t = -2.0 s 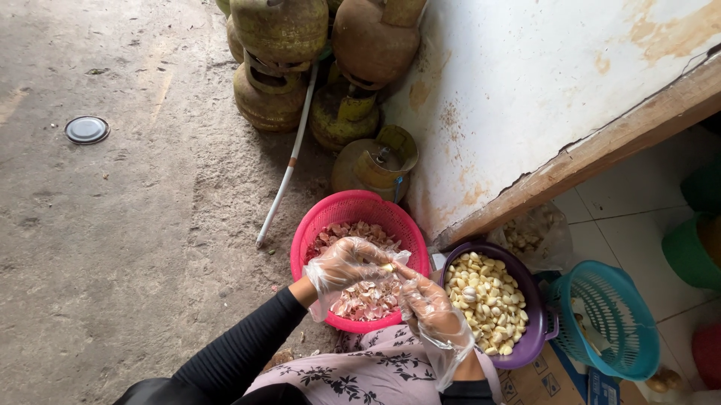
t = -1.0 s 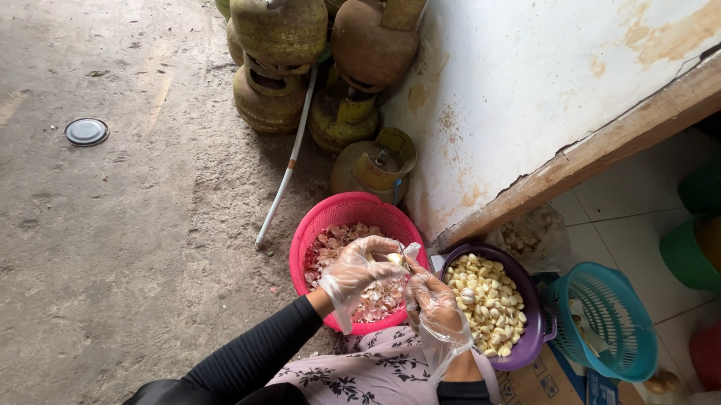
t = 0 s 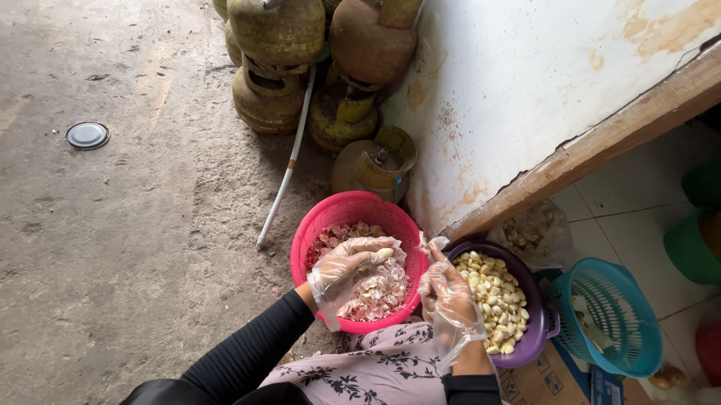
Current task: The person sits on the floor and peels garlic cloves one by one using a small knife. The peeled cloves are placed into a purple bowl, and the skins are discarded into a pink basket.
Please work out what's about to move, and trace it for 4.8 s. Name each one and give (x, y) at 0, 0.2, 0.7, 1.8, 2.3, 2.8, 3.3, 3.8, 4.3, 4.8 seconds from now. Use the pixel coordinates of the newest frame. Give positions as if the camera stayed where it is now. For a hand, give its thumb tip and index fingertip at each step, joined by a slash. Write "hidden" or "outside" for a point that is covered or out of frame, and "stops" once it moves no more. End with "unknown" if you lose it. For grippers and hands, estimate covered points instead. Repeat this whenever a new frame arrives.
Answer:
small dark knife: (427, 250) (419, 257) (416, 253) (404, 262) (398, 264) (405, 262) (406, 264) (398, 265) (408, 259) (394, 274)
left hand: (377, 253)/(391, 242) (379, 253)/(391, 246) (386, 259)/(395, 262) (384, 251)/(394, 257) (391, 260)/(400, 262) (394, 265)/(403, 263) (393, 271)/(401, 260) (391, 266)/(396, 262) (392, 269)/(403, 256) (389, 272)/(394, 265)
right hand: (434, 271)/(435, 247) (422, 273)/(418, 249) (402, 269)/(406, 251) (412, 281)/(404, 259) (405, 285)/(398, 260) (413, 283)/(406, 259) (416, 282)/(408, 259) (408, 284)/(401, 263) (419, 281)/(411, 258) (402, 292)/(398, 264)

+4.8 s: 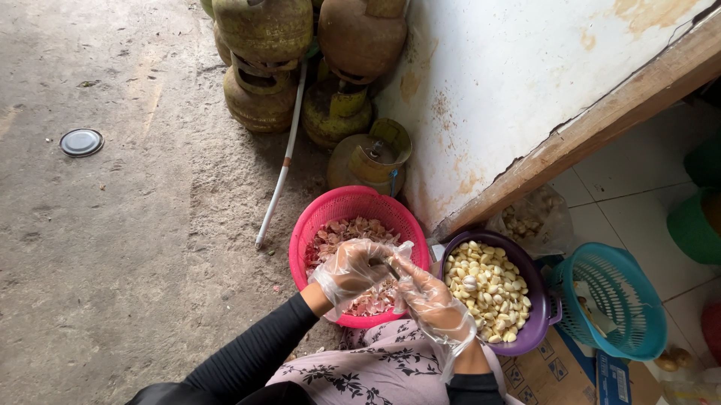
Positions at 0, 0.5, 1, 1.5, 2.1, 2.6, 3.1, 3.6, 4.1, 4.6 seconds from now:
small dark knife: (393, 270) (400, 261) (398, 266) (408, 259) (429, 253) (410, 242) (418, 250) (488, 264) (514, 263) (438, 254)
garlic clove: (386, 259) (389, 253) (392, 257) (393, 256) (384, 248) (382, 243) (396, 248) hidden hidden hidden
garlic clove: hidden hidden hidden hidden hidden hidden hidden (395, 277) (405, 276) (403, 258)
left hand: (388, 268)/(393, 261) (395, 264)/(396, 247) (394, 266)/(394, 255) (396, 267)/(398, 251) (386, 257)/(392, 247) (377, 242)/(381, 246) (383, 250)/(387, 253) (402, 262)/(414, 261) (413, 284)/(421, 266) (404, 262)/(406, 236)
right hand: (402, 288)/(397, 260) (410, 281)/(401, 259) (404, 285)/(399, 255) (417, 277)/(410, 254) (424, 266)/(417, 253) (410, 268)/(416, 239) (406, 271)/(410, 248) (468, 263)/(467, 260) (499, 278)/(506, 258) (437, 282)/(441, 258)

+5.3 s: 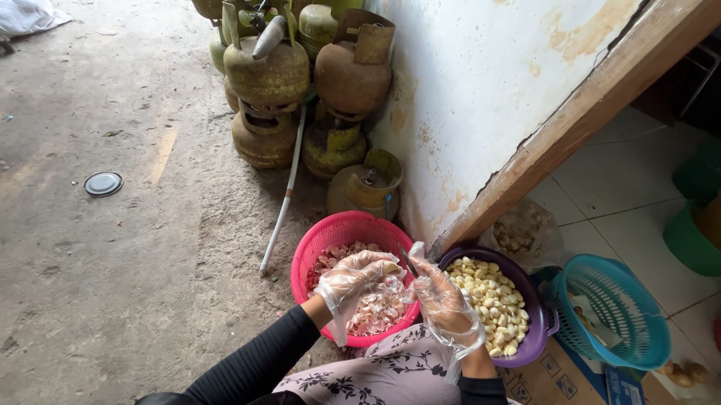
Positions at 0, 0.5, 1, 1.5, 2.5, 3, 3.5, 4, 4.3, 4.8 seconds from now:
small dark knife: (409, 263) (398, 270) (405, 270) (403, 269) (406, 270) (403, 276) (402, 273) (396, 272) (398, 273) (418, 258)
left hand: (382, 264)/(392, 261) (387, 265)/(393, 270) (390, 263)/(398, 266) (389, 263)/(398, 268) (391, 266)/(400, 268) (385, 266)/(393, 275) (381, 264)/(391, 266) stops
right hand: (413, 287)/(410, 261) (407, 291)/(401, 262) (409, 286)/(402, 266) (410, 289)/(403, 266) (411, 285)/(402, 263) (410, 293)/(400, 269) (414, 290)/(402, 272) (407, 290)/(397, 269) (408, 290)/(399, 268) (424, 277)/(415, 259)

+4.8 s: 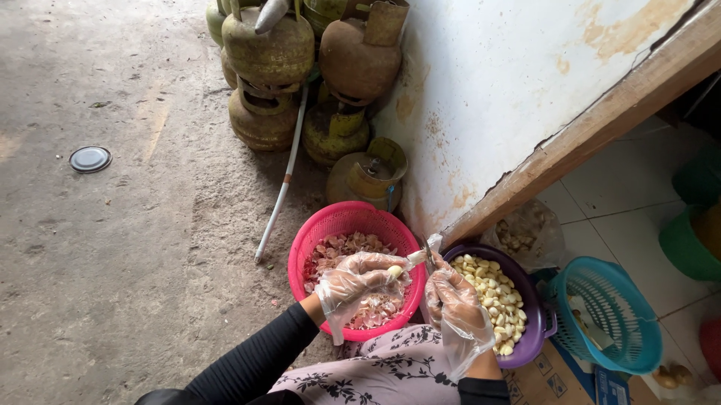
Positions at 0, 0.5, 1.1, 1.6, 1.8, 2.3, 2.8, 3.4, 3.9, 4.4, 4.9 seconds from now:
small dark knife: (429, 255) (422, 260) (396, 267) (446, 272) (465, 274) (512, 279) (510, 281) (506, 275) (468, 252) (449, 246) (435, 250)
garlic clove: (394, 271) (381, 259) (389, 261) (377, 252) (376, 251) (430, 283) hidden hidden hidden hidden hidden
garlic piece with papery skin: hidden hidden hidden hidden hidden hidden hidden (474, 277) (449, 258) (431, 256) (427, 257)
left hand: (389, 275)/(403, 264) (375, 266)/(388, 249) (386, 269)/(388, 250) (374, 261)/(376, 244) (372, 259)/(375, 244) (435, 284)/(438, 279) (462, 307)/(473, 299) (461, 269)/(472, 274) (442, 248)/(453, 249) (422, 245)/(437, 242) (426, 256)/(427, 259)
right hand: (436, 276)/(426, 256) (420, 277)/(414, 254) (404, 279)/(394, 257) (410, 276)/(409, 252) (416, 278)/(408, 257) (518, 297)/(516, 282) (513, 299)/(516, 283) (494, 288)/(499, 278) (454, 264)/(450, 256) (431, 263)/(429, 250) (424, 275)/(426, 256)

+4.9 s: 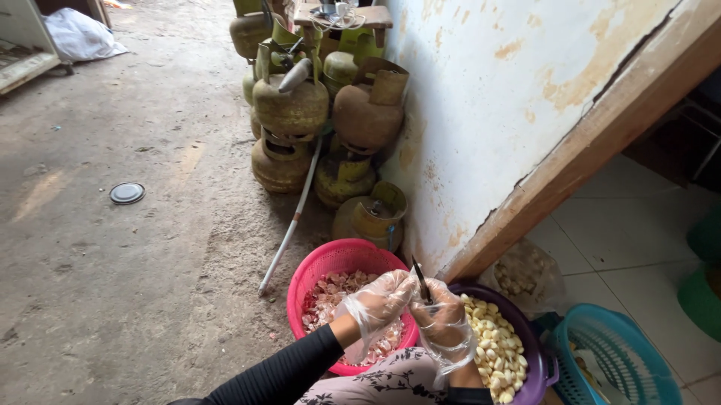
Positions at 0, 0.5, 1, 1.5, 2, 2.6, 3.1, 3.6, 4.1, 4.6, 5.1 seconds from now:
small dark knife: (420, 279) (407, 281) (406, 287) (413, 289) (487, 293) (477, 295) (431, 295) (415, 296) (411, 298) (408, 301) (394, 291)
garlic piece with papery skin: (412, 286) (404, 296) (408, 306) (415, 310) (421, 312) (421, 314) (414, 304) (408, 304) (381, 304) (394, 300) (388, 288)
left hand: (412, 285)/(414, 289) (403, 295)/(407, 303) (407, 303)/(403, 317) (412, 309)/(412, 326) (422, 298)/(439, 303) (418, 313)/(424, 298) (411, 302)/(420, 292) (399, 296)/(409, 293) (381, 290)/(389, 284) (391, 304)/(398, 299) (383, 289)/(385, 287)
right hand: (409, 302)/(411, 285) (422, 301)/(400, 290) (401, 307)/(406, 295) (415, 313)/(414, 300) (477, 305)/(468, 310) (472, 312)/(471, 316) (410, 309)/(419, 304) (403, 305)/(404, 298) (401, 311)/(399, 301) (395, 305)/(398, 292) (401, 310)/(398, 287)

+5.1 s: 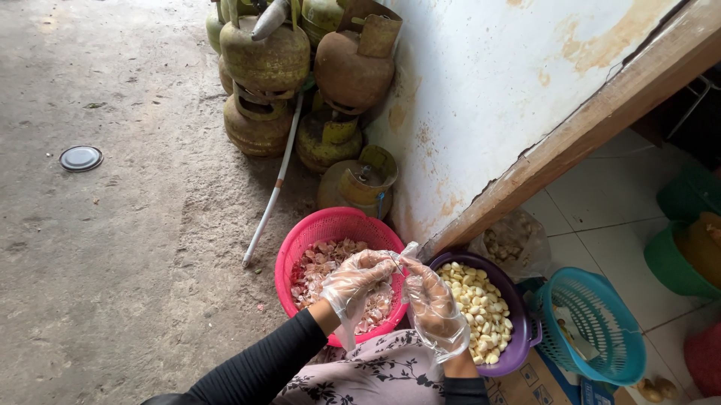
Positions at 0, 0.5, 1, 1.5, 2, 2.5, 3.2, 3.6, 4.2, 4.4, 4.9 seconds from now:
small dark knife: (399, 266) (396, 267) (400, 269) (393, 267) (389, 270) (391, 278) (406, 268) (399, 274) (395, 270) (384, 272) (388, 272)
garlic piece with papery skin: (393, 263) (390, 268) (394, 270) (387, 272) (387, 273) (389, 274) (390, 275) (391, 277) (384, 269) stops
left hand: (388, 264)/(389, 262) (389, 268)/(392, 268) (389, 270)/(392, 266) (378, 262)/(383, 263) (379, 269)/(379, 268) (382, 276)/(393, 260) (377, 280)/(389, 275) (382, 279)/(391, 273) (377, 274)/(378, 267) stops
right hand: (407, 285)/(403, 261) (405, 280)/(402, 265) (409, 284)/(402, 271) (403, 284)/(395, 275) (401, 287)/(394, 277) (401, 288)/(394, 282) (411, 282)/(405, 273) (408, 285)/(401, 275) (399, 292)/(396, 266) (395, 293)/(391, 272) (398, 290)/(391, 273)

